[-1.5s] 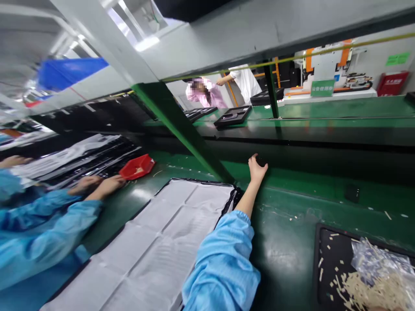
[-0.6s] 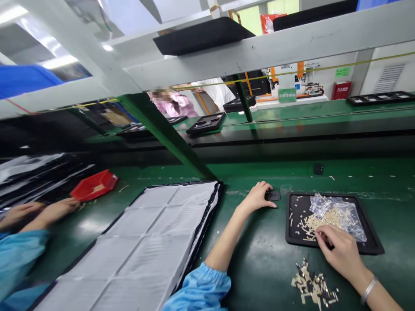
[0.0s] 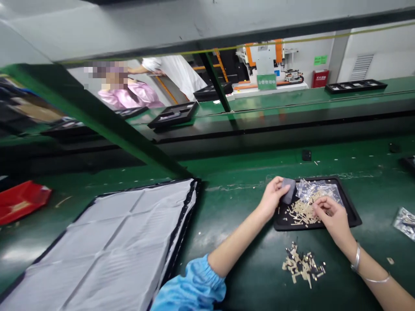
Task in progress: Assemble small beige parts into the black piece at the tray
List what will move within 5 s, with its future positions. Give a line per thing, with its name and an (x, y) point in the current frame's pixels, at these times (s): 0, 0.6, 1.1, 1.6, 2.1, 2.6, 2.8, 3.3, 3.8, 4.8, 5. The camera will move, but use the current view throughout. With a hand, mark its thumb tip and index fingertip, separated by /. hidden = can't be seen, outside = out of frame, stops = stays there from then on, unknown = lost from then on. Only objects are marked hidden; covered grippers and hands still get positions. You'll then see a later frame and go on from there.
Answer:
black rectangular plastic piece: (287, 190) (305, 198) (306, 200) (305, 199) (305, 200) (306, 200) (306, 200) (306, 200) (309, 199) (304, 196) (304, 198)
left hand: (292, 186)/(286, 186) (315, 205)/(304, 201) (315, 208)/(304, 203) (314, 207)/(304, 204) (314, 207)/(305, 204) (315, 207)/(305, 204) (315, 207)/(305, 204) (315, 207)/(306, 200) (323, 218)/(311, 193) (309, 204)/(313, 190) (307, 203)/(315, 192)
right hand: (313, 206)/(315, 209) (319, 203)/(320, 205) (319, 204)/(320, 207) (317, 202)/(318, 204) (317, 201)/(319, 204) (317, 201)/(318, 204) (317, 201)/(317, 203) (316, 200)/(319, 202) (318, 202)/(322, 204) (315, 206)/(318, 206) (315, 206)/(318, 207)

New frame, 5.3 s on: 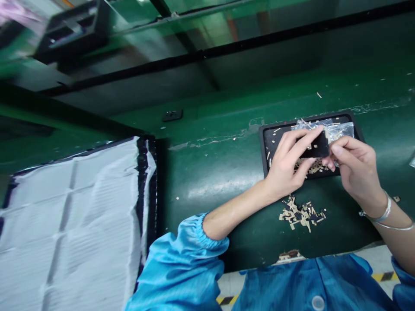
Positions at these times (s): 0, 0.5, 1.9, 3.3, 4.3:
black rectangular plastic piece: (316, 145) (326, 143) (253, 95) stops
small beige and black part: hidden hidden hidden (309, 201) (323, 191)
left hand: (315, 157)/(327, 130) (315, 153)/(314, 128) (296, 140)/(299, 145) (303, 151)/(305, 157) (323, 199)/(312, 198)
right hand: (331, 148)/(331, 158) (323, 147)/(322, 151) (299, 189)/(299, 193) (314, 202)/(313, 205) (322, 192)/(324, 195)

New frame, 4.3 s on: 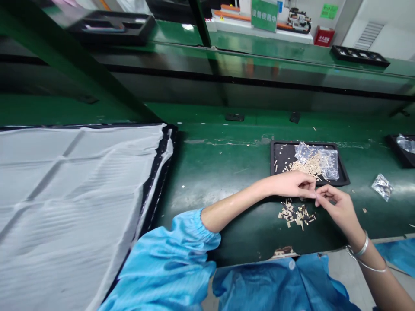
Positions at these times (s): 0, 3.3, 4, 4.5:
small beige and black part: (316, 194) (297, 167) (304, 163) (304, 163)
left hand: (316, 198)/(308, 197) (306, 160)/(301, 164) (306, 164)/(306, 168) (304, 167)/(304, 174)
right hand: (315, 195)/(316, 199) (313, 176)/(311, 164) (306, 166)/(304, 165) (308, 165)/(305, 168)

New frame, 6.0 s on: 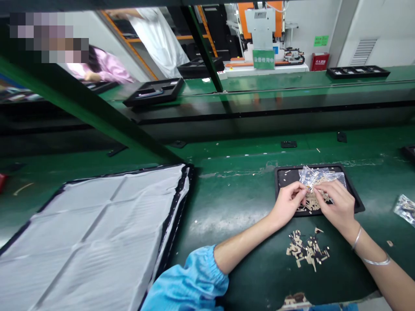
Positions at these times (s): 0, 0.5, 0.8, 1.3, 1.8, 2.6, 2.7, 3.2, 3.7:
left hand: (309, 191)/(308, 197) (309, 194)/(311, 200) (311, 195)/(310, 202) (304, 185)/(301, 193) (307, 188)/(299, 197) (308, 187)/(304, 192) (310, 190)/(305, 190) (315, 197)/(307, 195) (316, 202)/(308, 197)
right hand: (317, 190)/(314, 191) (312, 194)/(310, 195) (313, 194)/(310, 197) (322, 185)/(318, 186) (312, 195)/(309, 197) (311, 191)/(312, 194) (311, 190)/(313, 193) (311, 196)/(313, 196) (311, 197)/(314, 199)

